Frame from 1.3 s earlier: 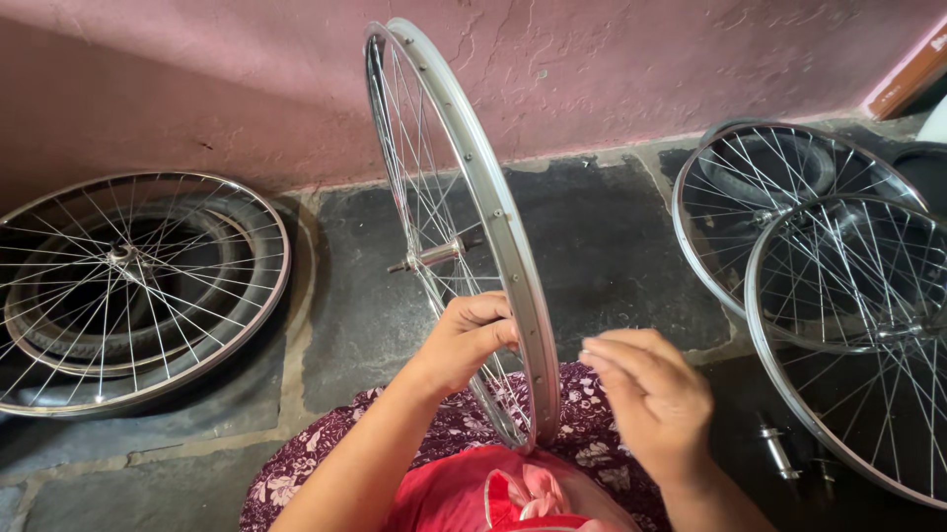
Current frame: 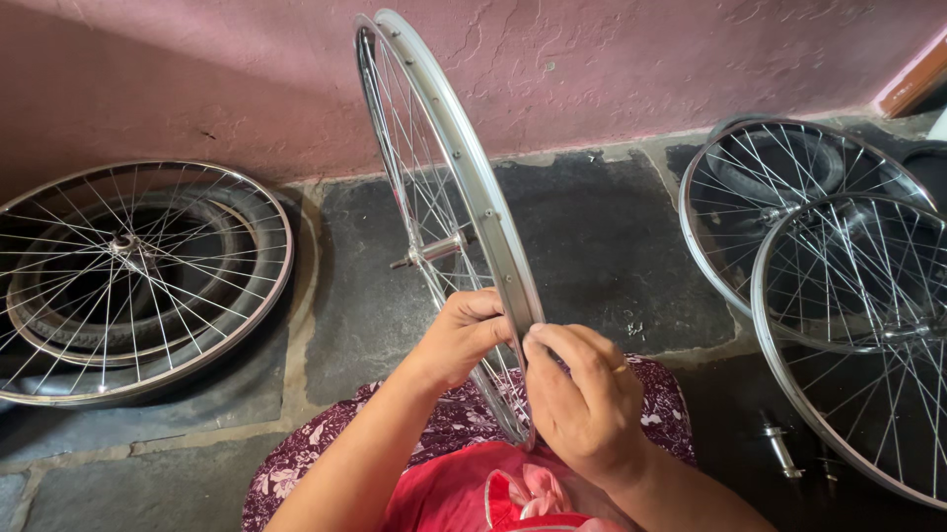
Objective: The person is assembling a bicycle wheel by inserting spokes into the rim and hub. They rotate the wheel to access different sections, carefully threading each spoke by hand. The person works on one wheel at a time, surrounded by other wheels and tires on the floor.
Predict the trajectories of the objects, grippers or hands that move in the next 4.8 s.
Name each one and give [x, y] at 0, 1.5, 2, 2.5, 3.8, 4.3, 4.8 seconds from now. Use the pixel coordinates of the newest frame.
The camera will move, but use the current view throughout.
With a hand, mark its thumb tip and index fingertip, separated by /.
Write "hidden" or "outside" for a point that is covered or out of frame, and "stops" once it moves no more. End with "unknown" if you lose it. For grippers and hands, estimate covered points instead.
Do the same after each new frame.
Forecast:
silver spoked bicycle wheel: [448, 244] [446, 245] [445, 247] [440, 246] [446, 253] [443, 252] [400, 235]
left hand: [518, 324]/[529, 324] [514, 337]/[524, 338] [512, 342]/[525, 337] [505, 344]/[517, 339] [470, 261]/[479, 251] [435, 265]/[452, 232] [306, 296]/[296, 216]

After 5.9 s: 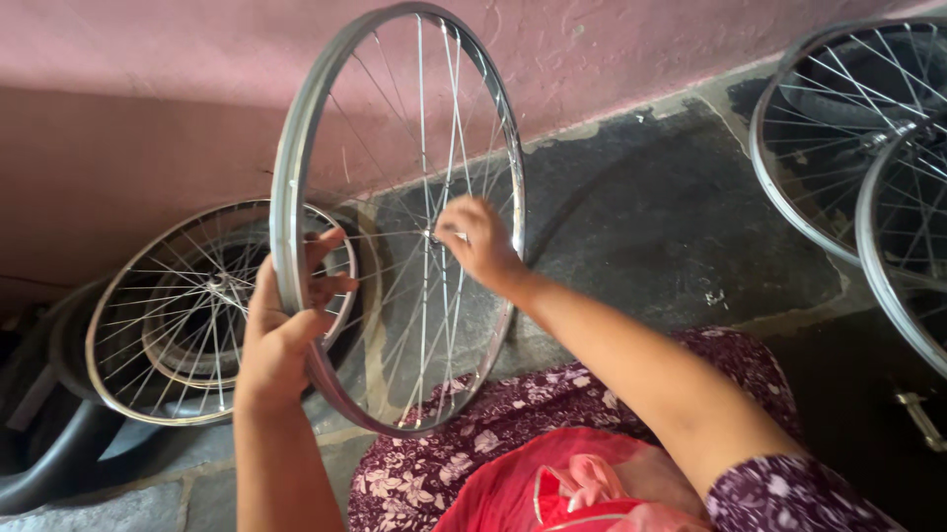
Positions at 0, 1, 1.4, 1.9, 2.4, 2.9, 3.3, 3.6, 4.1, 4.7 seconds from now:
silver spoked bicycle wheel: [414, 229] [415, 233] [422, 238] [427, 251] [422, 262] [423, 242] [421, 239] [432, 238] [488, 245] [495, 245]
thin metal spoke: [422, 232] [389, 239] [396, 247] hidden hidden hidden hidden hidden hidden hidden
left hand: [323, 320]/[310, 235] [381, 345]/[367, 294] [394, 381]/[384, 335] [400, 321]/[382, 266] [372, 429]/[355, 402] [335, 378]/[324, 363] [317, 348]/[312, 321] [392, 331]/[386, 304] [552, 330]/[573, 293] [554, 284]/[566, 288]
right hand: [438, 231]/[442, 222] [413, 248]/[428, 242] [416, 234]/[408, 235] [406, 274]/[395, 270] [631, 290]/[628, 273] [714, 311]/[729, 309] [723, 295]/[727, 298] [686, 301]/[683, 293] [584, 441]/[581, 432] [600, 445]/[599, 438]

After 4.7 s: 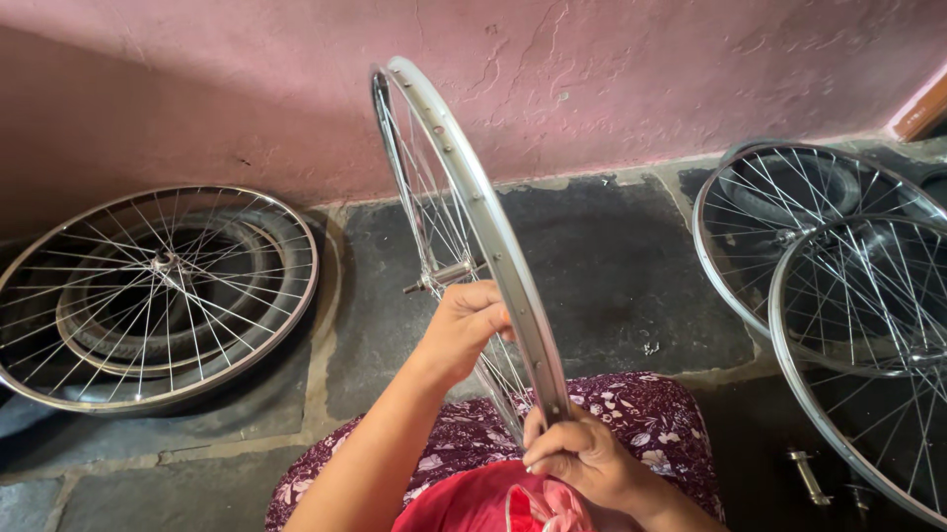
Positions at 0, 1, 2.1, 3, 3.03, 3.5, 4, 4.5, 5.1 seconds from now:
silver spoked bicycle wheel: [463, 267] [465, 261] [442, 268] [441, 267] [442, 268] [442, 267] [439, 257] [390, 253] [411, 252]
thin metal spoke: hidden hidden hidden hidden hidden hidden hidden [466, 172] [510, 163]
small metal spoke nipple: [528, 468] [526, 296] hidden hidden hidden hidden hidden hidden hidden
left hand: [512, 311]/[521, 317] [521, 305]/[528, 298] [501, 309]/[515, 306] [497, 314]/[518, 314] [497, 314]/[518, 315] [492, 318]/[511, 323] [453, 301]/[477, 273] [308, 347]/[305, 278] [331, 367]/[336, 296]
right hand: [532, 469]/[532, 462] [543, 313]/[532, 290] [523, 347]/[506, 319] [530, 359]/[525, 320] [533, 365]/[533, 320] [516, 425]/[554, 363] [479, 423]/[526, 350] [470, 319]/[487, 273] [475, 210]/[491, 186]

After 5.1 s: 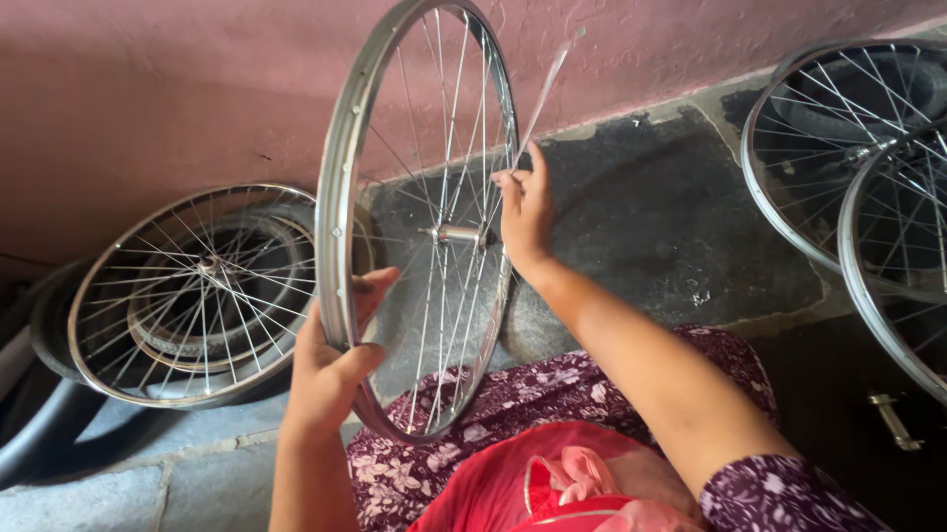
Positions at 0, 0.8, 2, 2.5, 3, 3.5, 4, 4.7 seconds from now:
silver spoked bicycle wheel: [436, 232] [436, 229] [443, 251] [430, 248] [416, 229] [427, 227] [440, 226] [494, 235]
thin metal spoke: [533, 121] [428, 211] hidden hidden hidden hidden hidden hidden
left hand: [372, 357]/[367, 286] [394, 373]/[391, 304] [397, 333]/[413, 276] [380, 411]/[373, 340] [309, 322]/[315, 262] [334, 332]/[344, 270] [441, 311]/[437, 256] [533, 317]/[556, 295]
right hand: [500, 177]/[514, 149] [447, 222]/[445, 212] [455, 279]/[444, 258] [687, 284]/[683, 270] [708, 305]/[702, 294] [714, 303]/[721, 302] [713, 276]/[722, 268] [568, 433]/[564, 426]

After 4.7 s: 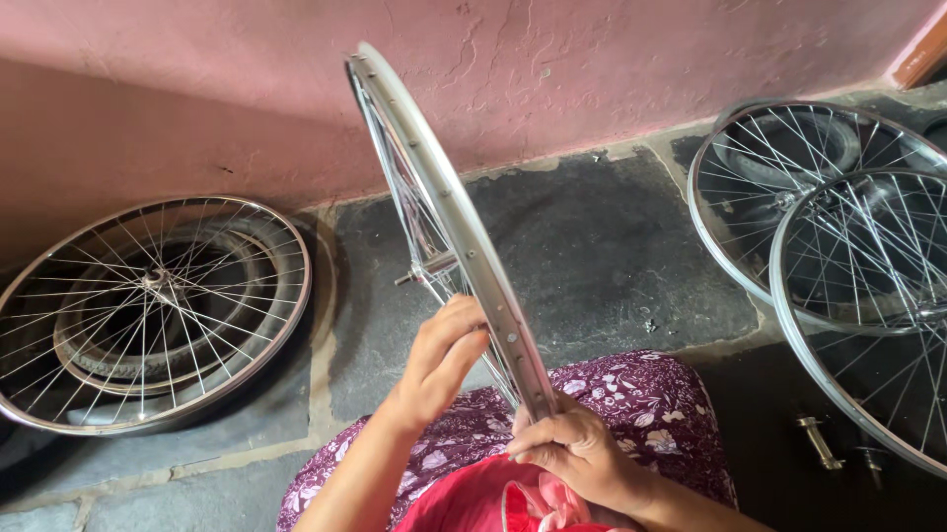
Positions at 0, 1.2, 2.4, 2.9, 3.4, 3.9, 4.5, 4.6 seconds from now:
small metal spoke nipple: [511, 457] [602, 341] [514, 304] hidden hidden hidden hidden hidden
left hand: [483, 340]/[506, 319] [513, 324]/[525, 322] [505, 315]/[517, 304] [505, 331]/[516, 321] [501, 337]/[516, 327] [498, 331]/[512, 337] [497, 330]/[518, 337] [488, 330]/[501, 321]
right hand: [517, 457]/[513, 451] [611, 358]/[604, 346] [522, 329]/[518, 310] [525, 359]/[513, 336] [531, 368]/[512, 344] [513, 425]/[551, 369] stops

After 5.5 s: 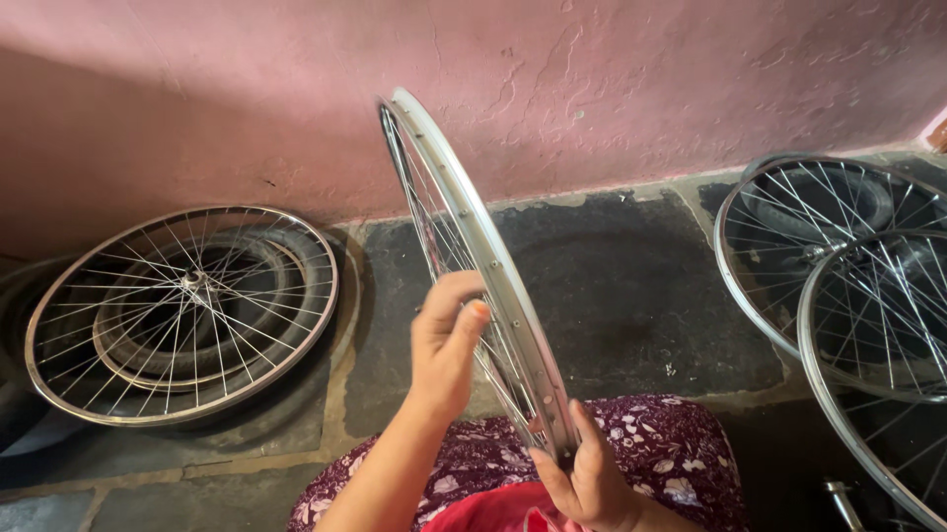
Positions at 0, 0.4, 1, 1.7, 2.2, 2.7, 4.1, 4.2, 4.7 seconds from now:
silver spoked bicycle wheel: [478, 285] [479, 283] [472, 284] [471, 285] [481, 279] [487, 279] [434, 273] [419, 272] [410, 285]
left hand: [487, 305]/[495, 290] [493, 277]/[490, 260] [476, 270]/[502, 247] [481, 267]/[515, 250] [462, 246]/[462, 236] [479, 221]/[479, 211] [427, 308]/[407, 262] [378, 325]/[364, 267] [334, 386]/[325, 313]
right hand: [539, 458]/[573, 405] [540, 458]/[576, 404] [538, 459]/[572, 407] [537, 458]/[572, 408] [544, 447]/[579, 399] [545, 443]/[582, 396] [472, 499]/[464, 422] [475, 478]/[464, 426] [480, 312]/[479, 294]

